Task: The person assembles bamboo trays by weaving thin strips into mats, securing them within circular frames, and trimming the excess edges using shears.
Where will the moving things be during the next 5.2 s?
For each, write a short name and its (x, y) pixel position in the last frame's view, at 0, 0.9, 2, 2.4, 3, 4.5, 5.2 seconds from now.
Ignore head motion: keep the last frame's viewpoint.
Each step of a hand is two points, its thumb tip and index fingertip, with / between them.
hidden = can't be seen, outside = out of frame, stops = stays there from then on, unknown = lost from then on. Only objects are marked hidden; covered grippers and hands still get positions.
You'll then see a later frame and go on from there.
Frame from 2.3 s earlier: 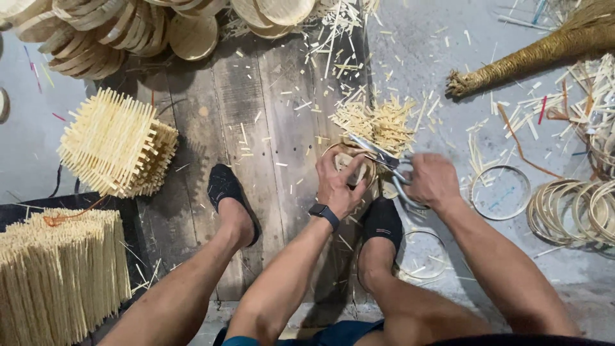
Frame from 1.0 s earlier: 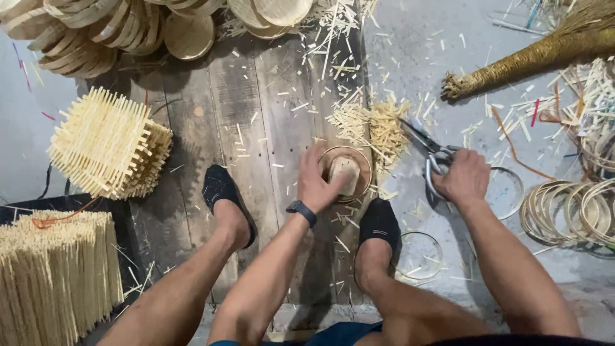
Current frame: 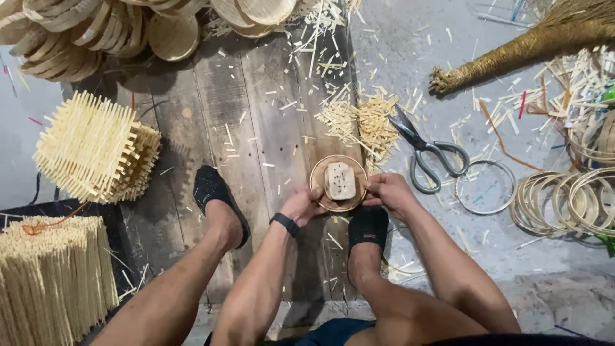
round wooden mold with block handle: (339, 182) (339, 180) (375, 185) (333, 172) (322, 167) hidden hidden
round woven bamboo tray: (338, 184) (331, 172) hidden hidden hidden hidden hidden
woven bamboo mat: (87, 146) (87, 146) (87, 146) (87, 146) (78, 136) (329, 170) (305, 172)
thin bamboo ring: (485, 187) (485, 187) (485, 187) (485, 187) (485, 187) (485, 187) (506, 191)
left hand: (319, 189)/(325, 188) (317, 185)/(319, 181) (186, 19)/(207, 19) (316, 162)/(321, 167) (132, 143)/(108, 135) (309, 174)/(298, 165) (384, 194)/(394, 186)
right hand: (365, 181)/(363, 185) (361, 169)/(368, 164) (386, 187)/(374, 175) (363, 162)/(339, 158) (354, 173)/(350, 179) (413, 161)/(419, 154) (477, 179)/(489, 180)

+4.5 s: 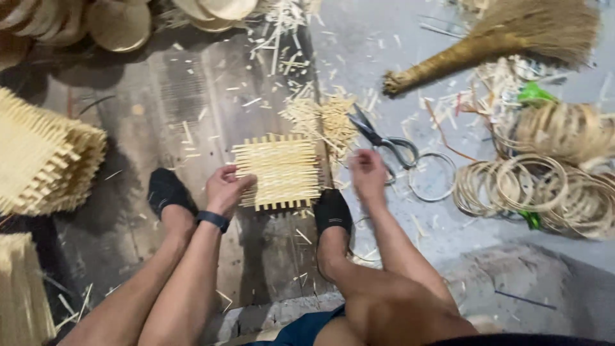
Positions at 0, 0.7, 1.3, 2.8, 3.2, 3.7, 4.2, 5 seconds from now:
woven bamboo mat: (277, 172) (258, 174) (258, 174) (258, 174) (258, 174) (278, 168) (276, 159) (283, 153)
thin bamboo ring: (432, 177) (429, 182) (344, 184) (280, 203) (268, 196) (266, 180) (271, 170) (279, 163)
left hand: (254, 177)/(242, 168) (332, 192)/(340, 184) (351, 195)/(365, 187) (282, 149)/(281, 165) (263, 134)/(268, 151) (256, 164)/(256, 162) (256, 153)/(251, 149) (257, 143)/(252, 138)
right hand: (352, 160)/(357, 154) (405, 174)/(414, 174) (363, 189)/(373, 183) (332, 149)/(327, 169) (349, 136)/(334, 157) (314, 157)/(316, 146) (311, 147)/(313, 143) (313, 139)/(315, 136)

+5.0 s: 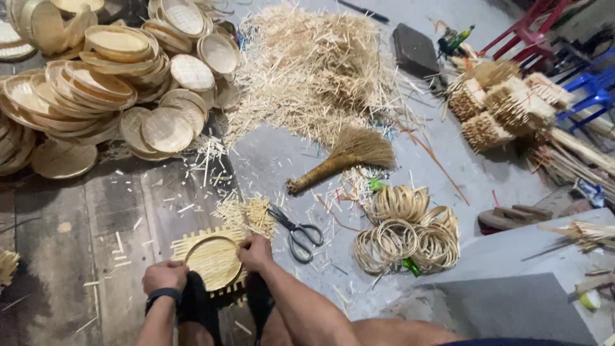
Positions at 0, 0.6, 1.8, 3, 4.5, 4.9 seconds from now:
woven bamboo mat: (213, 262) (219, 266) (222, 271) (227, 261) (216, 267) (213, 265)
thin bamboo ring: (213, 263) (220, 266) (225, 268) (232, 263) (221, 272) (219, 272)
left hand: (185, 267)/(179, 264) (209, 250)/(208, 242) (209, 247)/(213, 244) (218, 240)/(209, 240) (212, 253)/(207, 251) (213, 254)/(212, 247)
right hand: (238, 250)/(240, 247) (209, 292)/(219, 311) (230, 255)/(241, 249) (232, 234)/(232, 240) (222, 250)/(220, 245) (217, 249)/(218, 245)

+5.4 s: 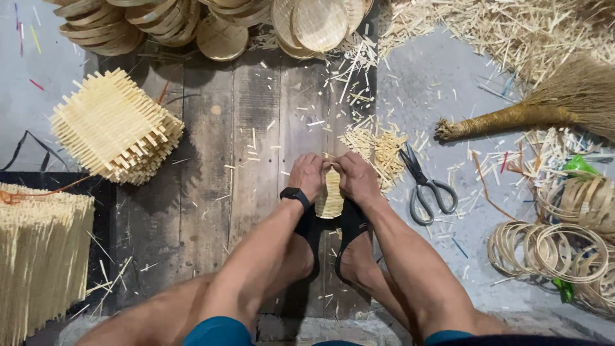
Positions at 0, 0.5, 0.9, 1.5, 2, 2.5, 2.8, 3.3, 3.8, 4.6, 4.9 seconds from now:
large metal shears: (423, 182) (423, 182) (423, 182) (423, 182) (427, 172) (410, 201) (388, 186) (393, 190) stops
woven bamboo mat: (331, 193) (329, 193) (328, 193) (331, 189) (340, 175) (344, 177) (352, 178) (349, 185) stops
thin bamboo ring: (331, 189) (329, 190) (328, 191) (331, 189) (340, 175) (344, 177) (352, 178) (349, 185) stops
left hand: (328, 166)/(327, 163) (325, 161)/(319, 159) (308, 171)/(303, 171) (329, 178)/(327, 164) (353, 187)/(334, 158) (349, 196)/(356, 176) (354, 190)/(344, 163) (345, 197)/(355, 169) (365, 198)/(352, 165) (361, 194)/(345, 164) (362, 191)/(354, 168)
right hand: (336, 167)/(335, 164) (332, 146)/(332, 144) (312, 157)/(326, 159) (476, 172)/(485, 169) (427, 195)/(445, 181) (402, 214)/(418, 209) (387, 201)/(404, 191) (401, 198)/(407, 193) (400, 195)/(410, 188) (398, 198)/(408, 191) (396, 197)/(406, 192)

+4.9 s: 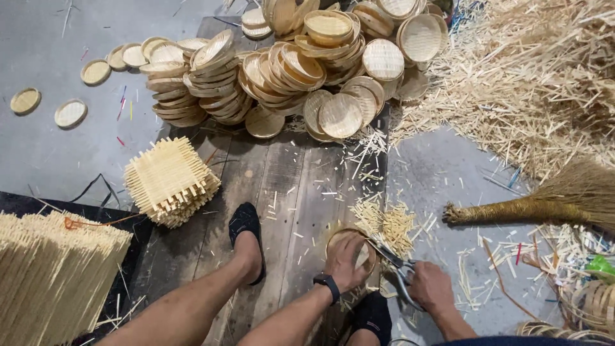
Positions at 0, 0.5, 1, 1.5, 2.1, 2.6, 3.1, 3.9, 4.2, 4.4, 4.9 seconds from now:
large metal shears: (398, 263) (405, 264) (402, 257) (398, 254) (404, 260) (434, 264) (429, 249) stops
round wooden mold with block handle: (357, 253) (358, 255) (354, 249) (356, 253) (356, 256) (351, 261) (356, 281) (354, 255) (353, 250) (351, 251) (360, 273)
woven bamboo mat: (351, 253) (354, 253) (353, 250) (355, 253) (354, 256) (353, 263) (359, 274) (353, 259) (353, 256) (351, 254) (356, 256)
thin bamboo ring: (351, 253) (354, 253) (353, 250) (355, 253) (354, 256) (353, 263) (359, 274) (353, 259) (353, 256) (351, 254) (356, 256)
left hand: (367, 261)/(361, 237) (353, 270)/(364, 243) (361, 270)/(368, 248) (360, 270)/(365, 244) (356, 270)/(360, 236) (347, 234)/(341, 232) (360, 252)/(356, 249) (336, 252)/(341, 249) (337, 254)/(342, 255) (339, 258)/(345, 256) (352, 249)/(351, 248)
right hand: (408, 278)/(419, 274) (414, 279)/(424, 276) (404, 279)/(421, 269) (399, 273)/(417, 264) (409, 279)/(418, 277) (424, 289)/(450, 282) (378, 270)/(381, 269) (372, 259)/(370, 260) (374, 263)/(368, 263) (364, 263)/(361, 268) (365, 257)/(371, 256)

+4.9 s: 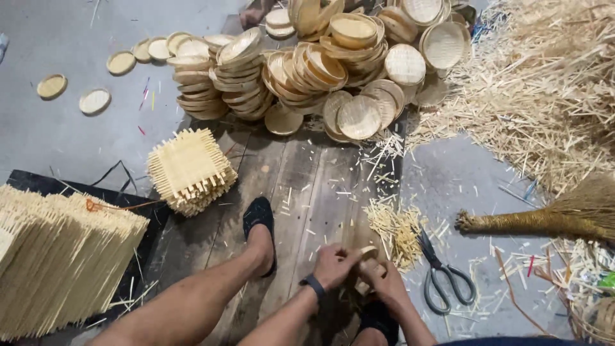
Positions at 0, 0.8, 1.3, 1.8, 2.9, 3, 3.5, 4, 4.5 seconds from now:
round wooden mold with block handle: (366, 279) (358, 269) (365, 280) (385, 286) (352, 251) (351, 250) (353, 246) hidden hidden
woven bamboo mat: (363, 261) (360, 255) (342, 260) (341, 254) hidden hidden hidden hidden hidden
thin bamboo ring: (363, 261) (360, 255) (342, 260) (341, 254) hidden hidden hidden hidden hidden
woven bamboo mat: (187, 164) (187, 164) (187, 164) (187, 164) (187, 164) (195, 156) (190, 141) (353, 231) (349, 249)
left hand: (360, 255)/(358, 254) (355, 238)/(350, 245) (340, 239)/(338, 236) (318, 239)/(321, 240) (236, 181)/(211, 148) (217, 185)/(200, 173) (183, 145)/(185, 156) (338, 272)/(346, 266) (319, 235)/(313, 229)
right hand: (372, 263)/(377, 262) (354, 266)/(368, 261) (375, 277)/(381, 265) (395, 286)/(393, 290) (376, 260)/(369, 266) (375, 262)/(367, 268) (377, 259)/(368, 271) (403, 245)/(384, 242) (377, 257)/(382, 265)

